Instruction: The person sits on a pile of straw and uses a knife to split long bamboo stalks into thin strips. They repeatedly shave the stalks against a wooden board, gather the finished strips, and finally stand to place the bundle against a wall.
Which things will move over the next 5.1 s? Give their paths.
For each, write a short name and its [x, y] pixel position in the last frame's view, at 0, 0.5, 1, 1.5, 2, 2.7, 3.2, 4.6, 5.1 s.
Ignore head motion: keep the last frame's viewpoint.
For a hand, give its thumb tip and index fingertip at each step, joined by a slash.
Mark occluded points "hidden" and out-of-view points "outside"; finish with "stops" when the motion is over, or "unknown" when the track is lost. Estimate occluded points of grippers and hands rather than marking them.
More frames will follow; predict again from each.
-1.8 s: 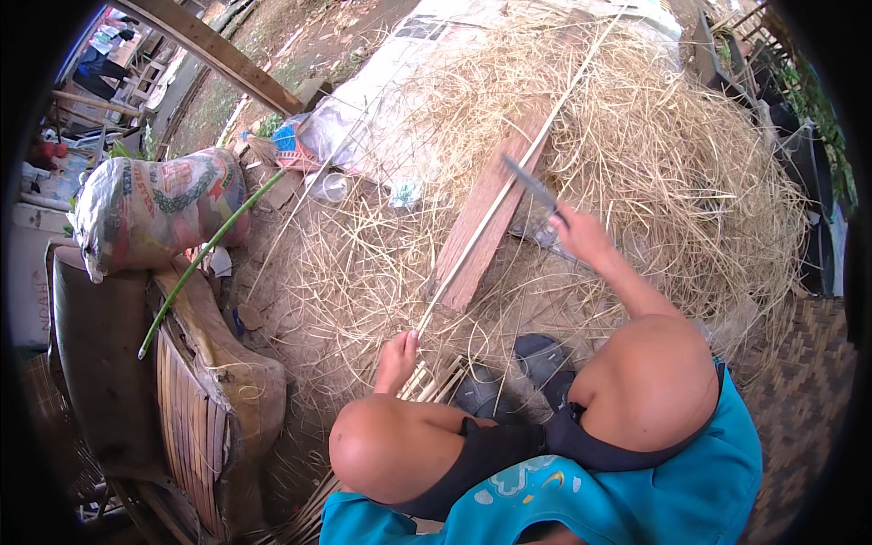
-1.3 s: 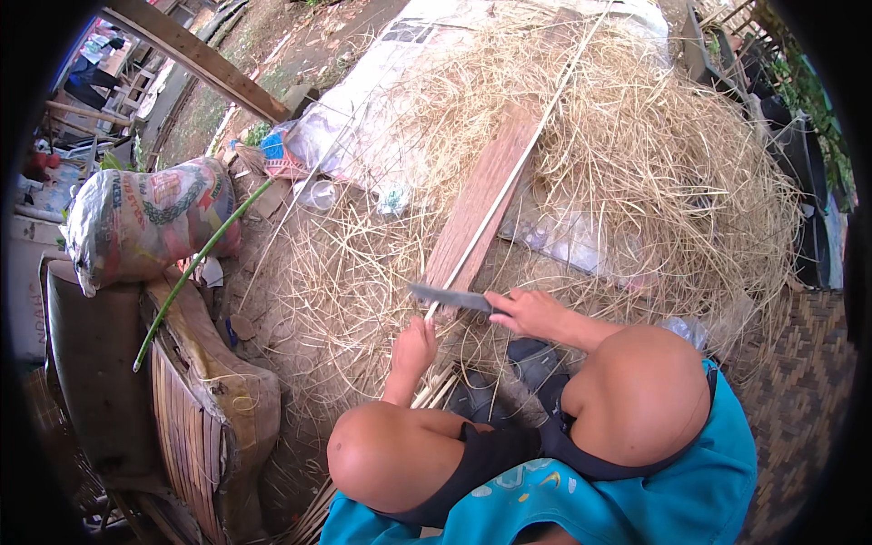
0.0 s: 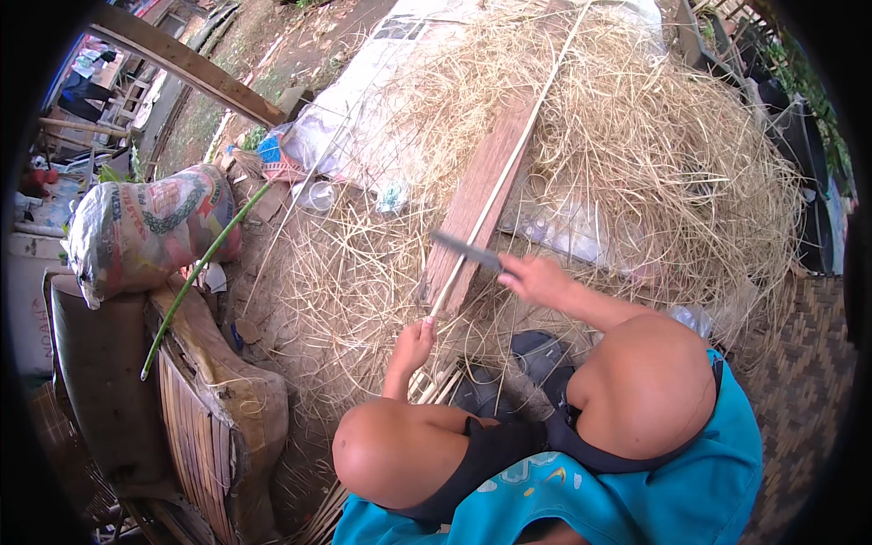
knife with dark handle: [477, 255] [539, 168] [552, 153] [484, 239] [461, 298] [566, 143] [517, 187] [466, 278] [492, 225]
single long bamboo strip: [512, 161] [489, 195] [505, 189] [503, 163] [502, 176] [503, 203] [497, 193] [493, 181] [499, 170]
left hand: [429, 318]/[433, 338] [396, 371]/[397, 382] [404, 358]/[398, 369] [412, 336]/[411, 350] [430, 341]/[426, 352] [412, 363]/[404, 372] [391, 369]/[395, 390] [420, 338]/[414, 345] [415, 331]/[415, 348]
right hand: [503, 278]/[503, 262] [552, 194]/[556, 186] [566, 179]/[572, 177] [518, 240]/[517, 225] [509, 280]/[508, 256] [581, 168]/[583, 164] [533, 212]/[535, 201] [513, 264]/[512, 245] [521, 248]/[520, 229]

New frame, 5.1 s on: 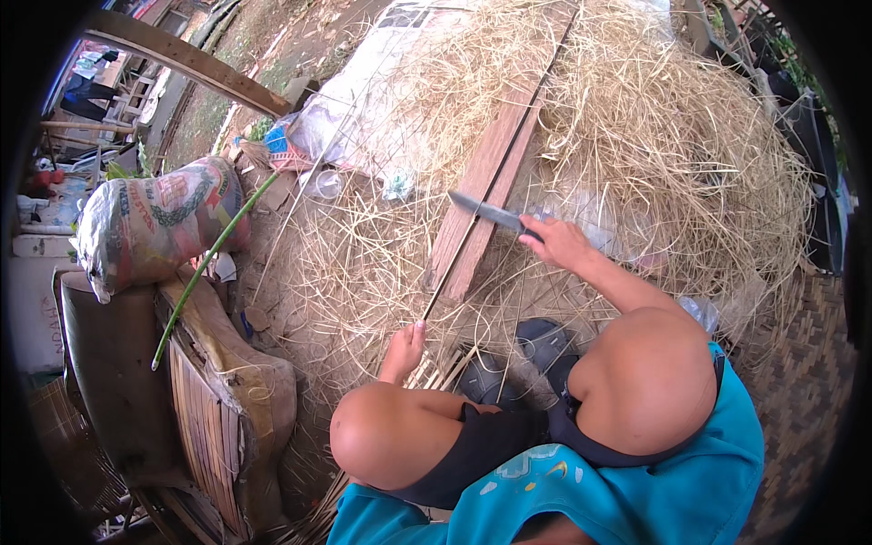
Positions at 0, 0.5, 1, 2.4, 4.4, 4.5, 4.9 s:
knife with dark handle: [496, 215] [536, 165] [533, 158] [552, 147] [536, 146] [572, 132] [523, 181]
single long bamboo strip: [503, 161] [503, 184] [501, 166] [480, 237] [456, 263] [454, 272] [452, 284]
left hand: [421, 320]/[420, 338] [418, 343]/[415, 350] [428, 322]/[429, 334] [407, 358]/[404, 371] [424, 341]/[424, 353] [416, 351]/[416, 364] [398, 361]/[407, 380]
right hand: [525, 238]/[525, 219] [553, 191]/[558, 180] [550, 184]/[556, 182] [561, 173]/[566, 164] [539, 204]/[541, 191] [554, 181]/[558, 170] [538, 223]/[539, 204]

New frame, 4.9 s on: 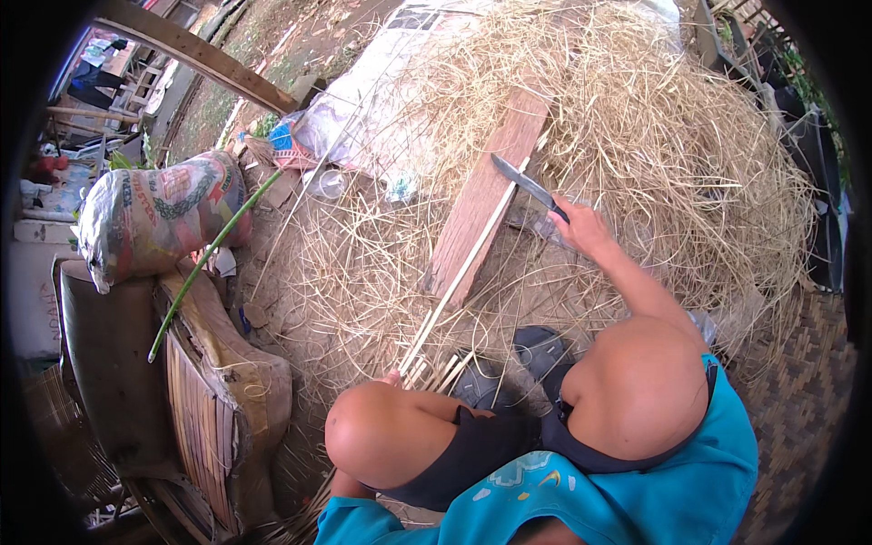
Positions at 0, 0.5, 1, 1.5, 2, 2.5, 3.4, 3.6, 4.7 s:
knife with dark handle: [530, 187] [561, 166] [507, 220] [533, 180] [539, 181] [486, 253] [536, 177] [540, 181] [540, 250]
single long bamboo strip: [454, 286] [442, 298] [447, 302] [444, 308] [437, 307] [433, 306] [435, 312] [414, 339] hidden
bundle of bamboo strips: [435, 376] [435, 376] [435, 376] [435, 376] [435, 376] [435, 376] [435, 376] [435, 376] [361, 445]
left hand: [396, 359]/[403, 379] [426, 325]/[425, 341] [442, 315]/[436, 323] [442, 313]/[438, 323] [432, 314]/[431, 330] [434, 308]/[428, 317] [430, 311]/[429, 335] [412, 339]/[418, 358] [357, 419]/[371, 453]
right hand: [543, 229]/[545, 211] [557, 211]/[560, 202] [533, 248]/[535, 235] [550, 213]/[553, 204] [554, 209]/[556, 193] [518, 274]/[516, 255] [564, 197]/[569, 186] [562, 203]/[564, 189] [570, 272]/[569, 252]

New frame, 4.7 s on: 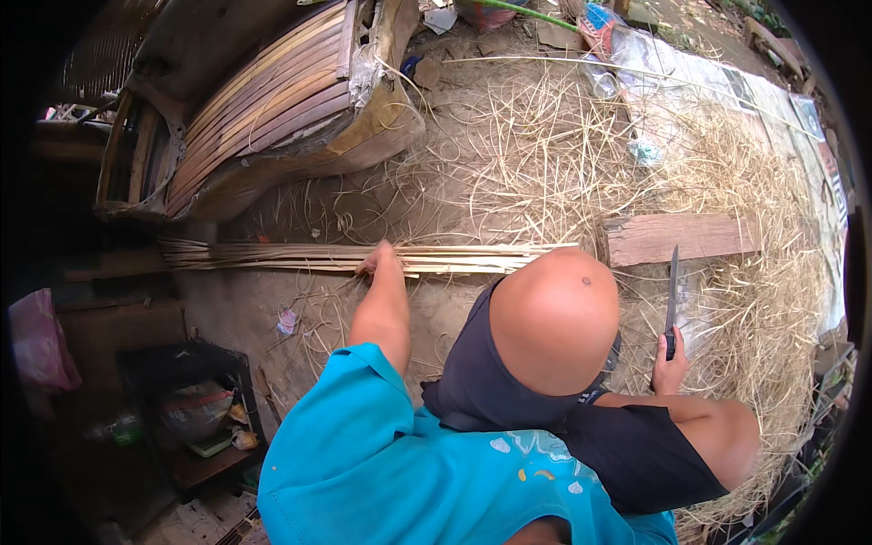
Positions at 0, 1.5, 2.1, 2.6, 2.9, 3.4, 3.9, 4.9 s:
knife with dark handle: [672, 302] [725, 264] [722, 280] stops
bundle of bamboo strips: [381, 259] [508, 110] hidden [818, 274] [776, 260] [819, 232] [812, 186] hidden
left hand: [390, 235]/[363, 271] [421, 105]/[432, 104] unknown
right hand: [665, 337]/[676, 326] [721, 284]/[734, 283] [770, 172]/[752, 169] unknown

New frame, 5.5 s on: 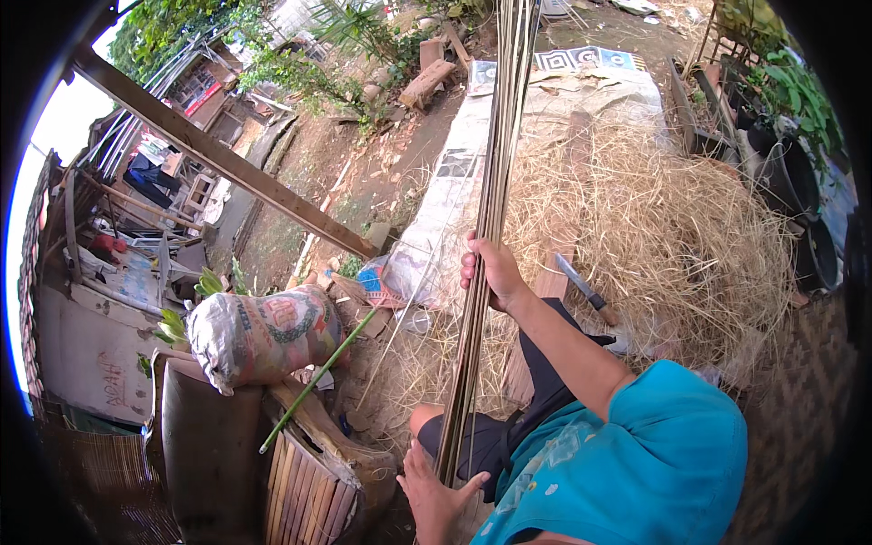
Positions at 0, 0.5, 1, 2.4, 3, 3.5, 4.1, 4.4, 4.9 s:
bundle of bamboo strips: [480, 279] [496, 303] [491, 351] [494, 368] [483, 381] [476, 386] [472, 411] [472, 419] [472, 433]
left hand: [479, 472]/[416, 443] [482, 459]/[482, 443] [460, 458]/[488, 461] [497, 444]/[497, 450] [454, 441]/[452, 443] [458, 443]/[455, 449] [440, 459]/[438, 458] [423, 484]/[420, 482] [431, 522]/[428, 525]
right hand: [471, 243]/[470, 241] [483, 257]/[505, 258] [492, 285]/[503, 291] [495, 398]/[502, 390] [478, 404]/[475, 394] [462, 408]/[461, 405] [421, 434]/[423, 435] [433, 429]/[435, 428] [457, 475]/[455, 472]

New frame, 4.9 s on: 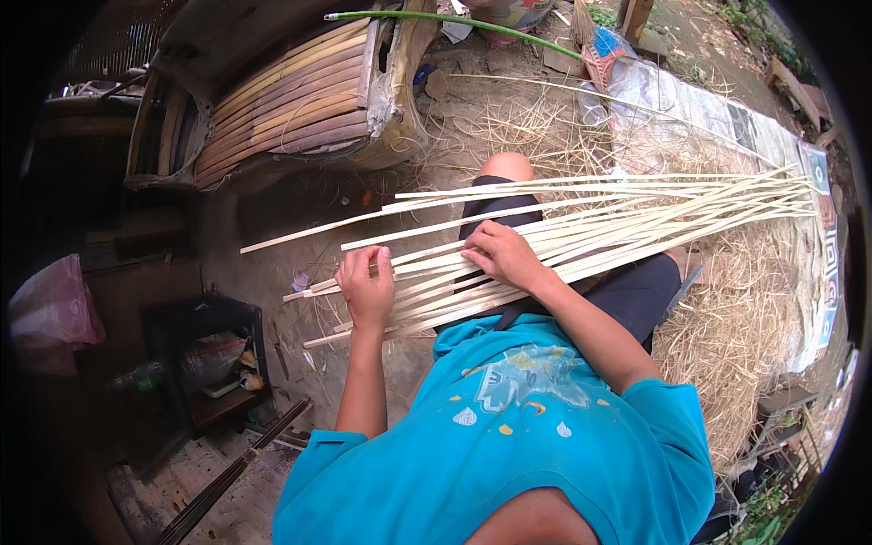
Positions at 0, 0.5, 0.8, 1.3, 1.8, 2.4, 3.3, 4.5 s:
bundle of bamboo strips: [531, 245] [523, 245] [519, 242] [524, 243] [531, 243] [529, 263] [630, 238] [726, 262]
left hand: [391, 254]/[384, 252] [424, 249]/[423, 254] [352, 247]/[355, 251] [386, 256]/[394, 270] [241, 244]/[238, 242] [283, 265]/[297, 254] [538, 289]/[549, 234] [516, 243]/[525, 202]
right hand: [468, 250]/[469, 244] [489, 227]/[487, 235] [448, 232]/[448, 232] [415, 223]/[424, 219] [492, 178]/[506, 159] [521, 294]/[513, 234] [690, 232]/[693, 253] [765, 272]/[755, 249]

